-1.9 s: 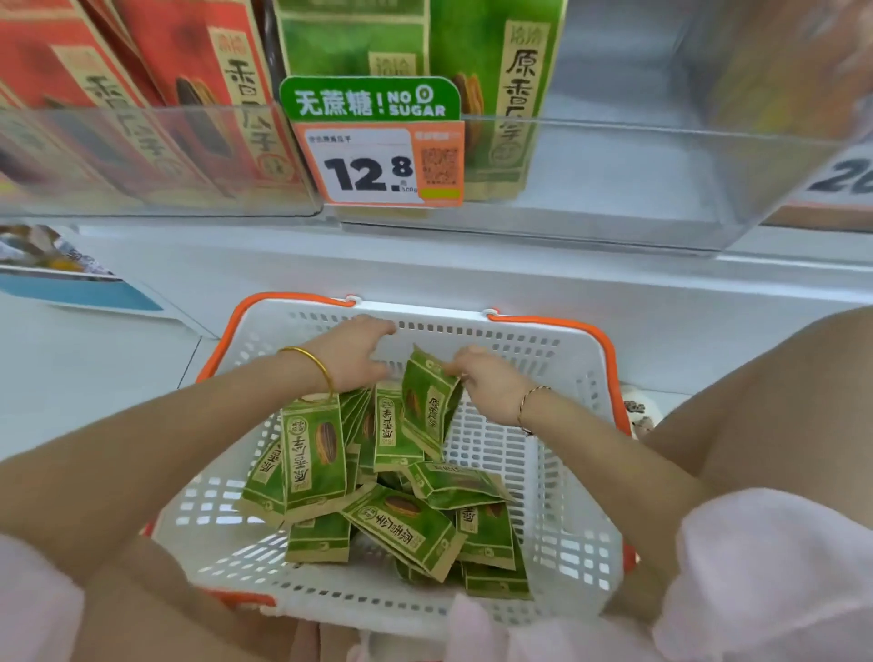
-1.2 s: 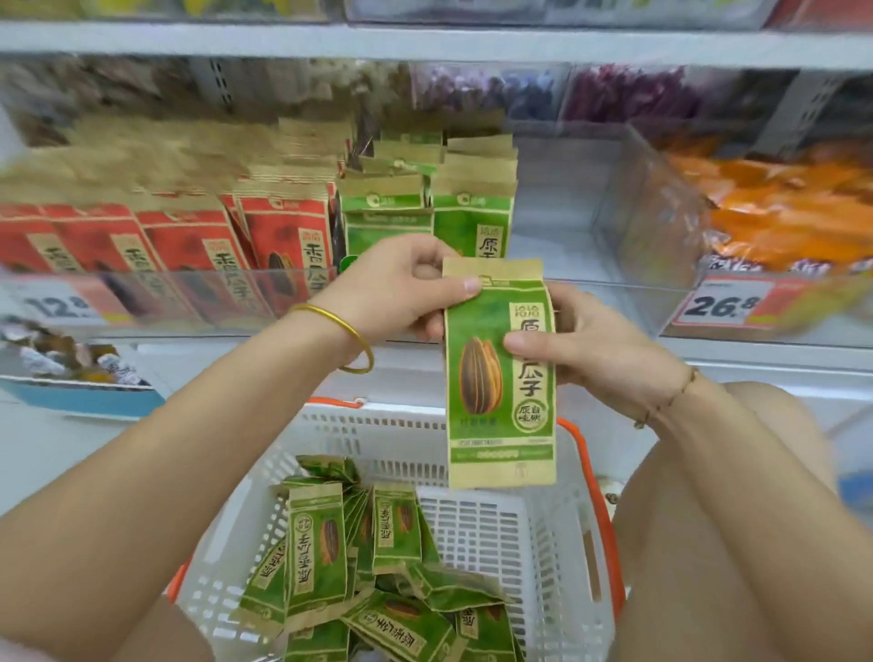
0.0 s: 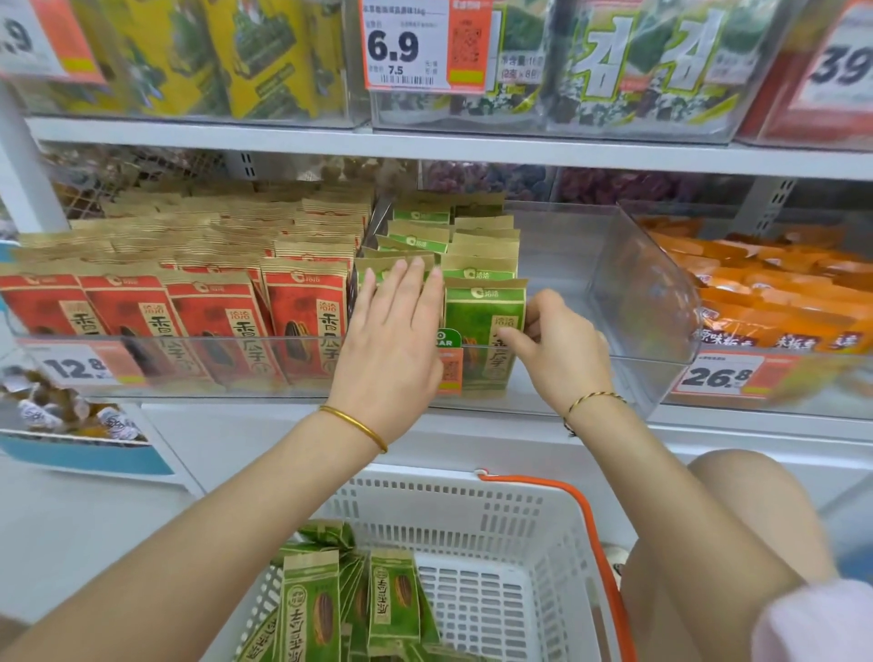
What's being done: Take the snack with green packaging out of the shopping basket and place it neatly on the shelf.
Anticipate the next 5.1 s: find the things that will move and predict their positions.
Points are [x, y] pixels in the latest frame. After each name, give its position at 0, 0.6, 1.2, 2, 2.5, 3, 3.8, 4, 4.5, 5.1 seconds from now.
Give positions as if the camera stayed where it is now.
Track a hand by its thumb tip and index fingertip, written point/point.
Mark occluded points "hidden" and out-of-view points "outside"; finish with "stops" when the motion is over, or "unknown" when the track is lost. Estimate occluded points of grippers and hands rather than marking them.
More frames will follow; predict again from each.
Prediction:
green sunflower seed packet: [311, 607] [311, 607] [316, 620] [549, 524] [631, 313] [546, 251] [538, 242] stops
green sunflower seed packet: [325, 535] [325, 535] [325, 535] [325, 535] [325, 535] [325, 535] [325, 535] [325, 535] [346, 538] [387, 545]
left hand: [419, 350]/[428, 274] [382, 571]/[400, 536] [304, 548]/[313, 543] [539, 491]/[526, 462] [578, 301]/[575, 305] [548, 272]/[519, 231] [544, 302]/[549, 271] [472, 482]/[486, 464] [324, 537]/[332, 525] [393, 504]/[382, 493]
right hand: [500, 321]/[527, 319] [435, 492]/[426, 475] [424, 542]/[418, 530] [568, 507]/[551, 477] [626, 309]/[604, 310] [555, 257]/[563, 244] [570, 260]/[570, 238] [507, 389]/[504, 382] [433, 518]/[421, 513] [449, 494]/[444, 498]

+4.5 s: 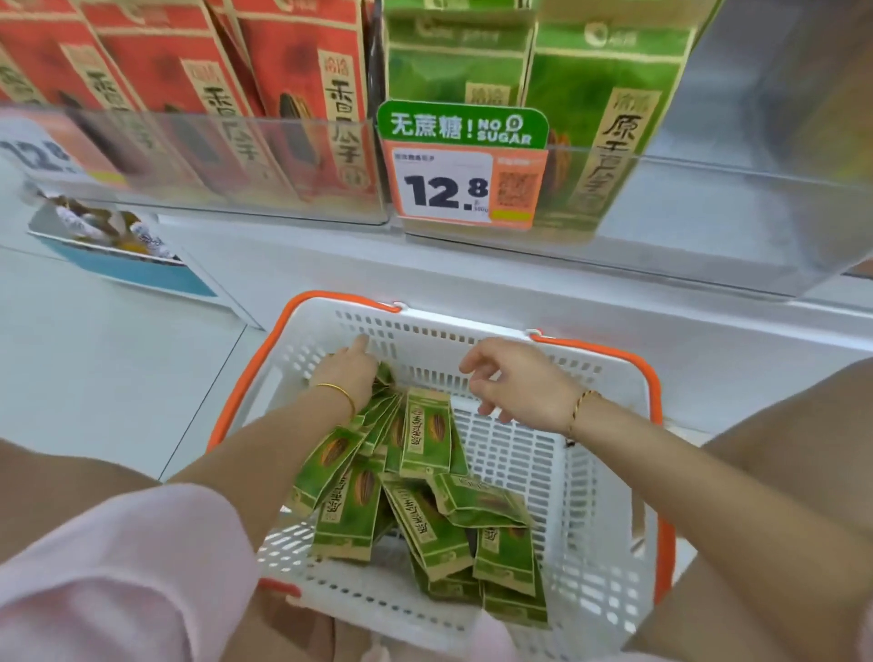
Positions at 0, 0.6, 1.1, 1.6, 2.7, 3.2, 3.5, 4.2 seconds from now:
green sunflower seed packet: [381, 378] [419, 396] [673, 396] outside outside outside stops
green sunflower seed packet: hidden hidden [360, 409] [360, 409] hidden hidden [367, 396] [410, 377]
left hand: [359, 374]/[369, 364] [429, 355]/[416, 342] [576, 230]/[624, 210] outside [690, 18]/outside [438, 321]/[456, 321] [341, 384]/[356, 366] [377, 328]/[382, 334]
right hand: [473, 375]/[460, 368] [495, 353]/[488, 356] [684, 356]/[597, 320] outside [716, 32]/[739, 5] [510, 322]/[502, 317] [470, 393]/[466, 389] [473, 393]/[476, 371]

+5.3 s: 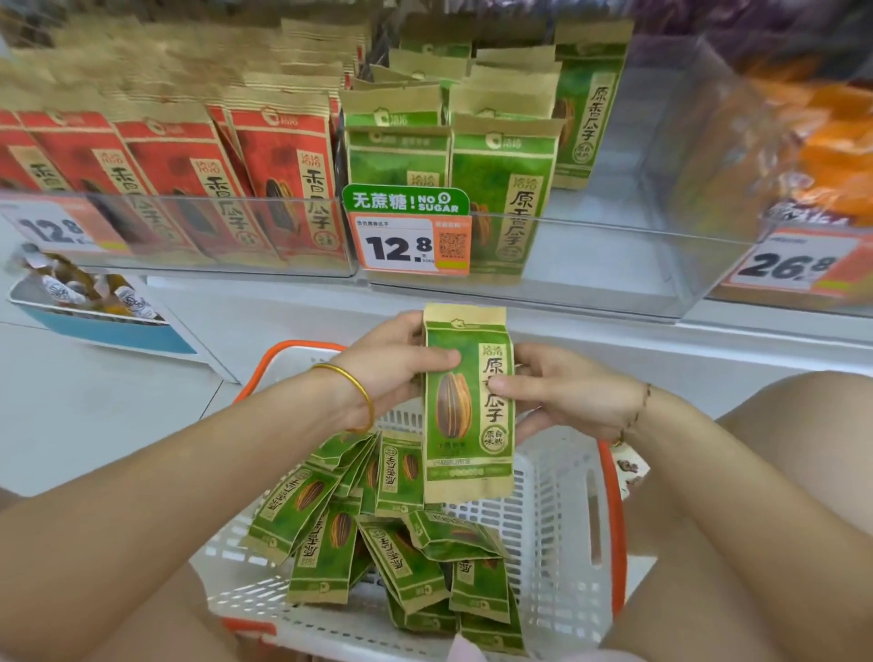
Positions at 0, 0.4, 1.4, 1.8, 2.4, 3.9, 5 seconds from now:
green sunflower seed packet: [468, 401] [629, 184] [585, 114] [592, 107] [592, 107] [592, 107] hidden
green sunflower seed packet: [341, 450] [341, 450] [341, 450] [340, 449] [339, 447] [452, 416] [592, 132]
left hand: [459, 362]/[473, 332] [515, 159]/[527, 134] [539, 172]/[540, 103] [417, 372]/[432, 360] [310, 472]/[315, 439] [407, 368]/[407, 345] [549, 160]/[534, 105]
right hand: [481, 385]/[473, 375] [649, 166]/[631, 178] [618, 123]/[624, 127] [479, 342]/[469, 341] [437, 443]/[435, 431] [451, 369]/[439, 385] [599, 129]/[613, 113]

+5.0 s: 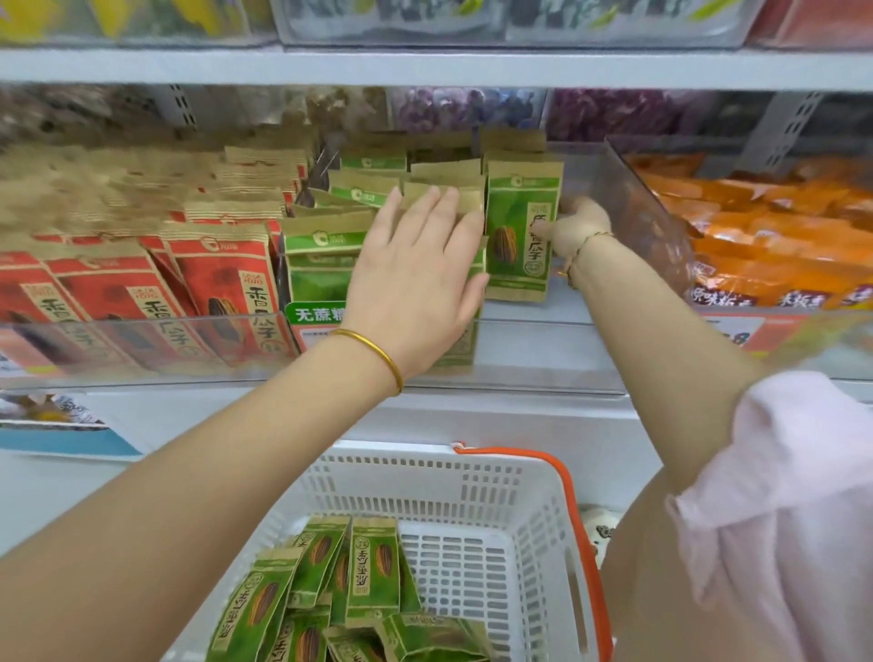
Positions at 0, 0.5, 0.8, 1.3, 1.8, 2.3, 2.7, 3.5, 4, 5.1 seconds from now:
green sunflower seed packet: [521, 228] [516, 229] [516, 262] [516, 262] [516, 262] [516, 262] [516, 262] hidden hidden hidden
green sunflower seed packet: [372, 569] [372, 569] [372, 569] [372, 569] [376, 564] [426, 579] [570, 438] [513, 243] [517, 242] [507, 283]
green sunflower seed packet: [255, 605] [255, 605] [255, 605] [255, 605] [255, 605] [255, 605] [255, 605] hidden hidden [268, 584]
left hand: [478, 272]/[461, 219] [477, 278]/[463, 217] [431, 360]/[449, 330] [350, 581]/[338, 588] [356, 604]/[347, 594] [401, 494]/[418, 500] [548, 301]/[556, 281] [477, 287]/[485, 221] [473, 293]/[494, 234] [286, 624]/[246, 591]
right hand: [528, 223]/[539, 208] [534, 236]/[535, 232] [542, 273]/[536, 246] [417, 525]/[414, 512] [417, 514]/[414, 505] [428, 534]/[420, 487] [574, 389]/[568, 379] [536, 232]/[553, 224] [544, 231]/[578, 204] [407, 552]/[408, 539]

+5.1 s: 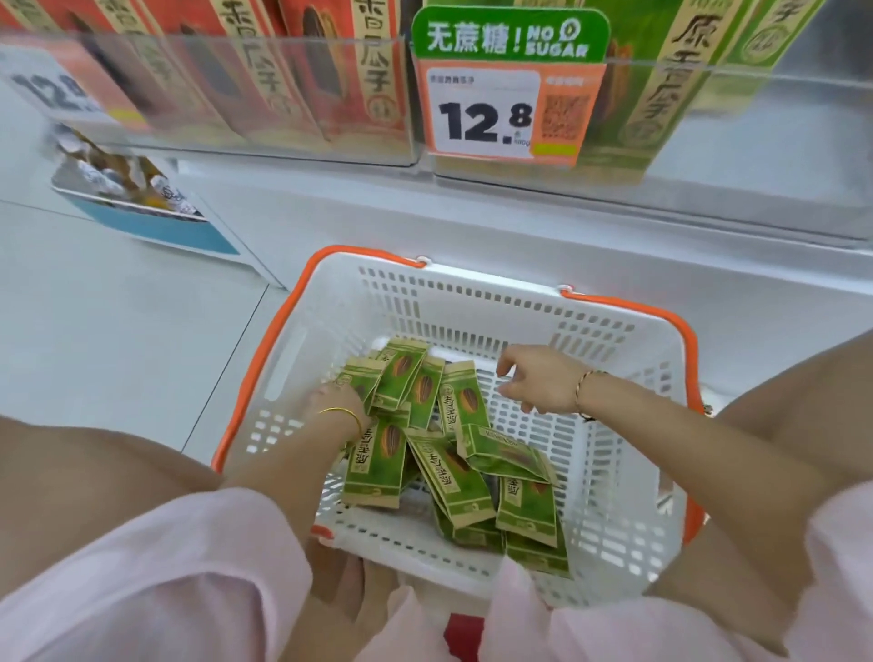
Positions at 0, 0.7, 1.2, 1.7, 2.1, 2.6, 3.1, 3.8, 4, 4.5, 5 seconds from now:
green sunflower seed packet: [355, 385] [487, 367] [577, 316] outside outside outside [742, 46] stops
green sunflower seed packet: [507, 455] [507, 455] [507, 455] [507, 455] [507, 455] [507, 455] [507, 455] [507, 455] [508, 455] [519, 421] [688, 332]
left hand: [372, 418]/[337, 386] [467, 403]/[472, 336] [534, 321]/[527, 282] outside outside outside [691, 1]/outside [471, 416]/[454, 410] [469, 437]/[454, 429] [480, 401]/[476, 410] [622, 167]/[651, 173]
right hand: [497, 382]/[497, 371] [505, 324]/[514, 331] [639, 322]/[641, 295] outside outside outside outside [532, 389]/[528, 358] [530, 379]/[523, 350] [546, 368]/[541, 340] [708, 291]/[659, 245]

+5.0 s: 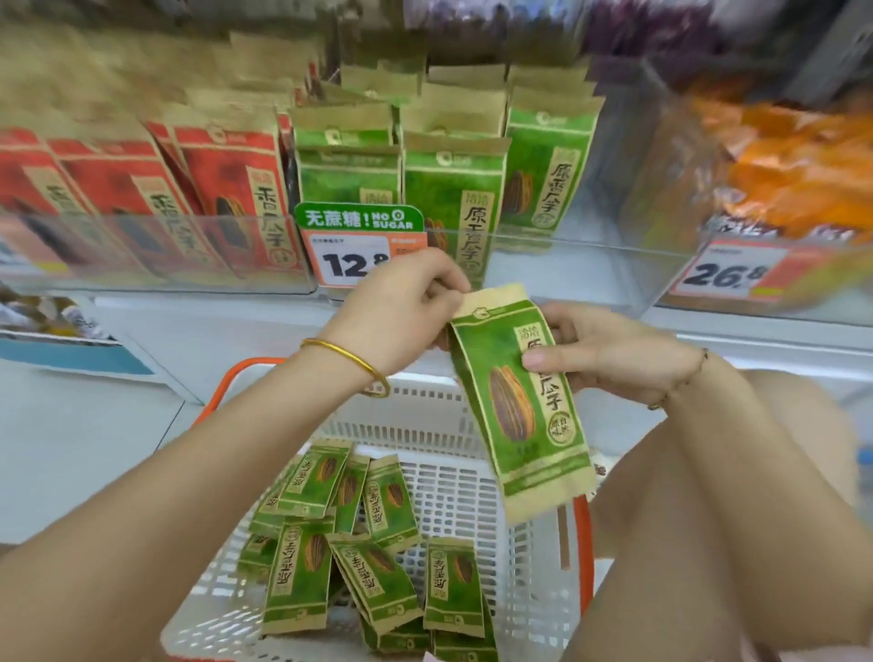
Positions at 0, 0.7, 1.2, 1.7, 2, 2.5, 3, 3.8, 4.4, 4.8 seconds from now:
green sunflower seed packet: [521, 401] [550, 168] [541, 181] [533, 238] [533, 238] [533, 238] [533, 238] hidden hidden hidden
green sunflower seed packet: [374, 582] [374, 582] [374, 582] [374, 582] [374, 582] [396, 577] [440, 420] [574, 152] [549, 193] [549, 198]
left hand: [452, 291]/[468, 295] [471, 200]/[491, 109] [463, 202]/[487, 117] [426, 365]/[452, 340] [390, 555]/[410, 517] [364, 605]/[422, 553] [486, 368]/[444, 395] [467, 206]/[496, 140] [462, 207]/[492, 144] [465, 210]/[498, 157]
right hand: [510, 371]/[492, 340] [573, 175]/[590, 141] [569, 173]/[607, 160] [472, 367]/[484, 356] [454, 460]/[452, 437] [454, 465]/[449, 441] [440, 438]/[433, 396] [564, 175]/[587, 126] [573, 181]/[613, 157] [575, 157]/[616, 148]

